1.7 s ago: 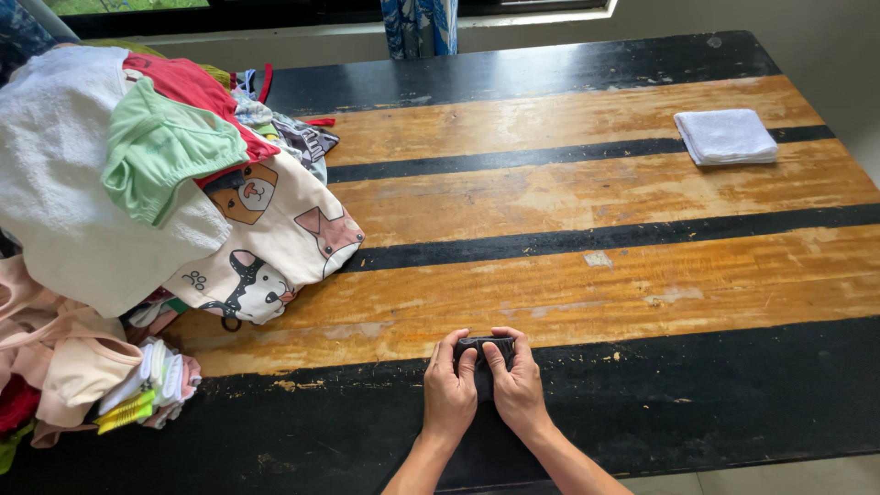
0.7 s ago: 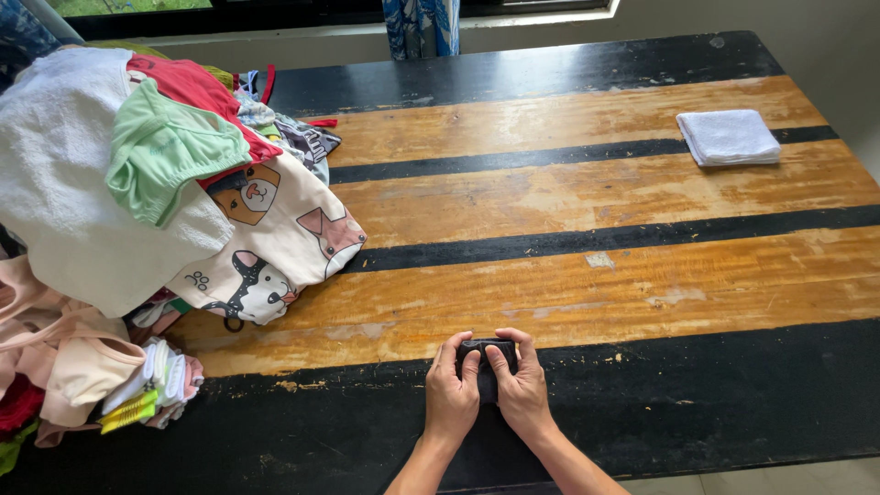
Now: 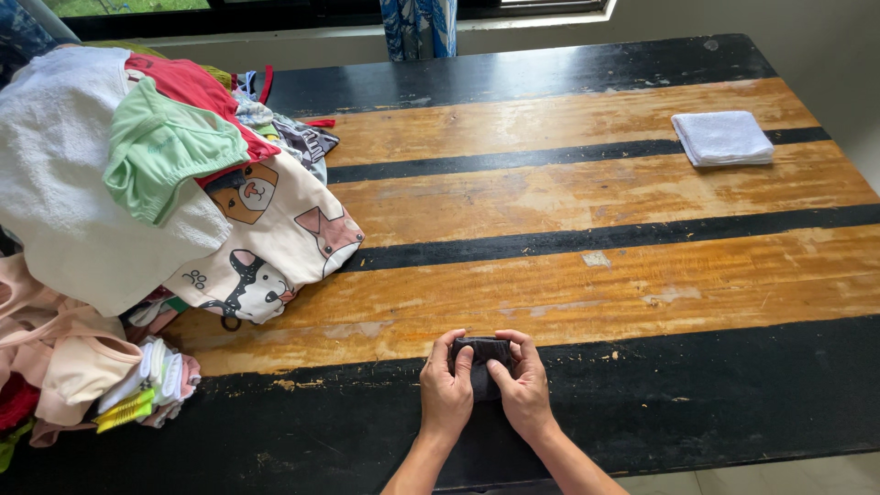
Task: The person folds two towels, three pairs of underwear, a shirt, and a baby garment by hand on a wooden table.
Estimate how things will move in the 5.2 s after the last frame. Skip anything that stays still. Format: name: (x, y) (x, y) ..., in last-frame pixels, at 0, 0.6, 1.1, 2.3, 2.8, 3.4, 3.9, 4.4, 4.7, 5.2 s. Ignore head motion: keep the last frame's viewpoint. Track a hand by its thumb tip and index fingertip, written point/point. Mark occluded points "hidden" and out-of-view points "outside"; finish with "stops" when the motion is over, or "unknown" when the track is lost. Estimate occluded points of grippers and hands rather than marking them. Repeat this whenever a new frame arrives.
black underwear: (483, 362) (482, 361) (482, 361) (590, 315) (705, 260) (789, 188) (774, 189) stops
mint green underwear: (165, 148) (165, 148) (165, 148) (165, 148) (165, 148) (165, 148) (165, 148) (165, 148) (165, 148) (475, 322)
left hand: (467, 346)/(461, 332) (466, 347)/(459, 332) (468, 348)/(458, 331) (550, 314)/(545, 304) (606, 330)/(614, 297) (593, 322)/(613, 300) (590, 324)/(609, 304) (330, 249)/(342, 232) (211, 230)/(187, 192) (465, 381)/(491, 366)
right hand: (488, 360)/(495, 333) (492, 358)/(497, 336) (493, 355)/(494, 332) (548, 376)/(559, 332) (642, 303)/(673, 273) (738, 219)/(771, 199) (653, 233)/(676, 214) (488, 290)/(495, 274) (493, 295)/(495, 285) (515, 304)/(519, 299)

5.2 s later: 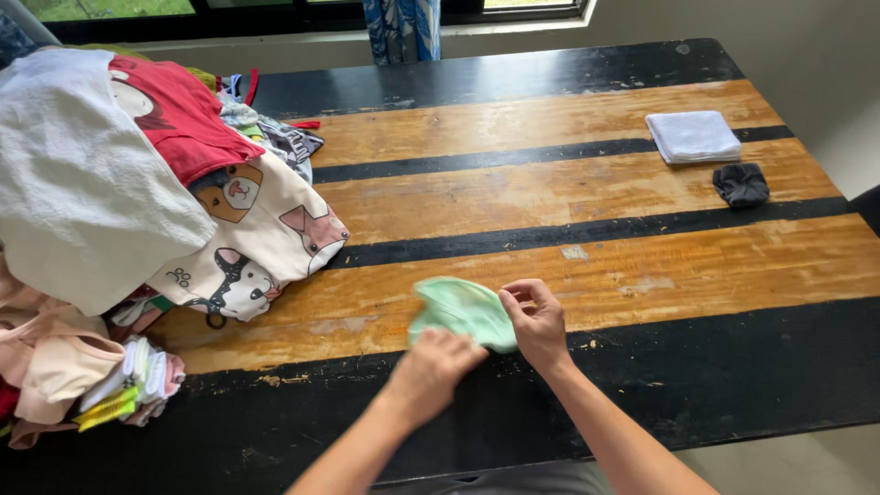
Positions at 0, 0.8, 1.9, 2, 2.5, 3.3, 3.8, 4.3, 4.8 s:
mint green underwear: (463, 315) (469, 384) (453, 382) (451, 381) (451, 383) (453, 396) (456, 367) (454, 374) (471, 381)
left hand: (454, 367)/(479, 352) (443, 371)/(433, 342) (435, 350)/(426, 353) (430, 352)/(418, 352) (450, 319)/(447, 314) (430, 454)/(434, 417) (441, 356)/(439, 347) (443, 361)/(428, 355) (472, 360)/(474, 346)
right hand: (501, 294)/(505, 290) (515, 379)/(533, 371) (452, 391)/(448, 367) (448, 394)/(443, 369) (444, 404)/(433, 374) (469, 424)/(462, 386) (467, 361)/(472, 357) (448, 417)/(445, 375) (471, 368)/(465, 364)

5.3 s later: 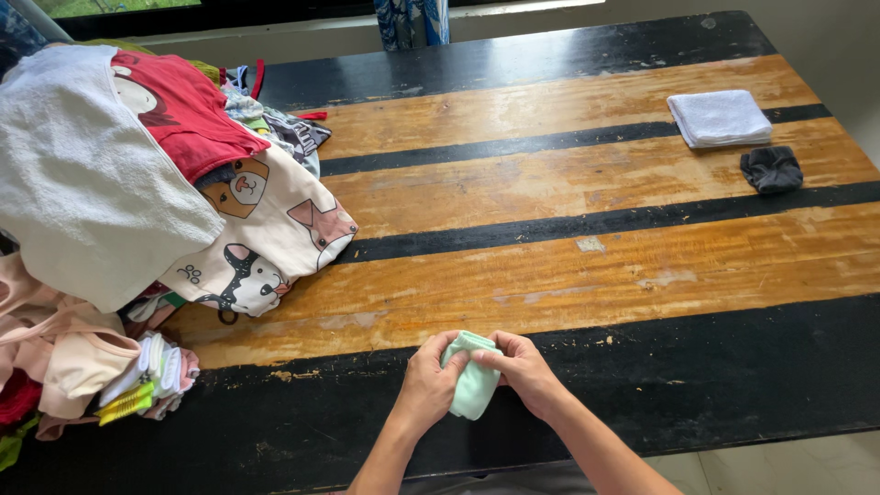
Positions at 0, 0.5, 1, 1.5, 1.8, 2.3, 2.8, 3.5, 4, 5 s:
mint green underwear: (472, 374) (459, 370) (462, 371) (461, 367) (460, 366) (460, 370) (456, 372) (515, 323) (738, 272) (868, 191)
left hand: (464, 349)/(463, 333) (458, 351)/(451, 329) (460, 353)/(453, 335) (459, 351)/(451, 334) (460, 350)/(452, 335) (459, 351)/(452, 336) (459, 350)/(453, 335) (464, 342)/(457, 314) (557, 325)/(557, 302) (622, 330)/(629, 318)
right hand: (475, 350)/(476, 354) (466, 351)/(472, 355) (476, 361)/(485, 360) (474, 359)/(467, 353) (471, 357)/(472, 358) (469, 362)/(477, 360) (471, 360)/(481, 357) (529, 325)/(526, 325) (723, 294)/(728, 300) (742, 233)/(794, 216)

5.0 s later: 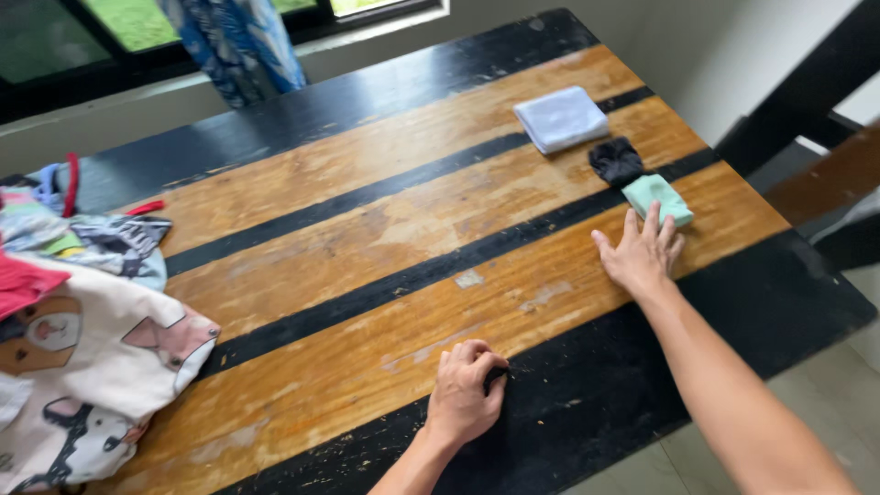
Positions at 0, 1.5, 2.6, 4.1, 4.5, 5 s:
mint green underwear: (657, 202) (629, 228) stops
white towel: (11, 399) (45, 408) (408, 451) (393, 435) (385, 425) (385, 430)
left hand: (498, 378)/(501, 365) (273, 430)/(284, 425) (281, 466)/(275, 457) (293, 426)/(242, 397) (282, 416)/(232, 388) (237, 480)/(208, 451)
right hand: (593, 238)/(631, 213) (362, 363)/(364, 337) (442, 418)/(442, 373) (444, 391)/(453, 318) (439, 372)/(448, 315) (456, 389)/(466, 340)

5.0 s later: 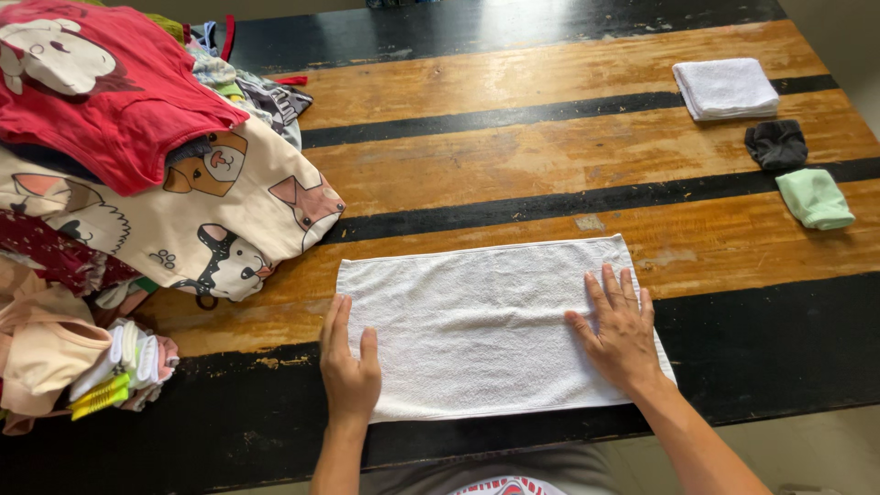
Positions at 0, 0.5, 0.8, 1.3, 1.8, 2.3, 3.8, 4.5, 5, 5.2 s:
white towel: (495, 330) (502, 329) (517, 331) (546, 333) (520, 324) (499, 324) (507, 356) (453, 316) (461, 319) (464, 322)
left hand: (370, 327)/(347, 297) (361, 347)/(345, 310) (411, 350)/(379, 284) (482, 320)/(475, 287) (420, 305)/(412, 273) (395, 275)/(386, 262) (534, 285)/(531, 259) (384, 290)/(385, 275) (393, 387)/(388, 360) (394, 368)/(401, 351)
right hand: (568, 316)/(587, 275) (422, 416)/(416, 324) (438, 388)/(440, 329) (519, 346)/(523, 303) (484, 371)/(486, 335) (415, 443)/(400, 429) (553, 407)/(578, 388) (541, 335)/(545, 316) (548, 383)/(528, 346) (544, 373)/(538, 358)

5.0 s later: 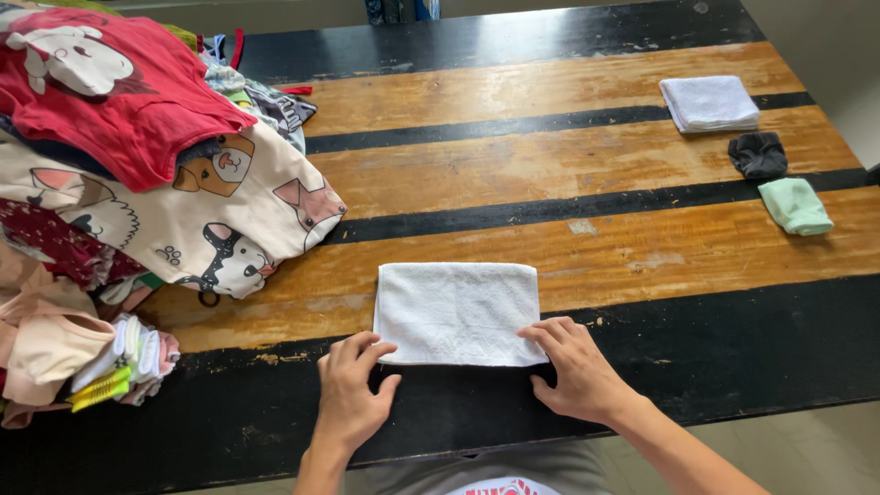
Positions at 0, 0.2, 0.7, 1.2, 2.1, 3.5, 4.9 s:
white towel: (459, 313) (461, 316) (461, 312) (463, 315) (454, 315) (514, 311) (615, 180)
left hand: (394, 379)/(389, 353) (395, 361)/(402, 345) (383, 305)/(389, 298) (384, 357)/(387, 346) (404, 324)/(398, 271) (511, 295)/(507, 277) (582, 278)/(577, 239)
right hand: (544, 374)/(524, 339) (539, 365)/(533, 350) (543, 298)/(538, 290) (546, 354)/(540, 346) (445, 377)/(443, 281) (528, 333)/(531, 295) (639, 202)/(634, 188)

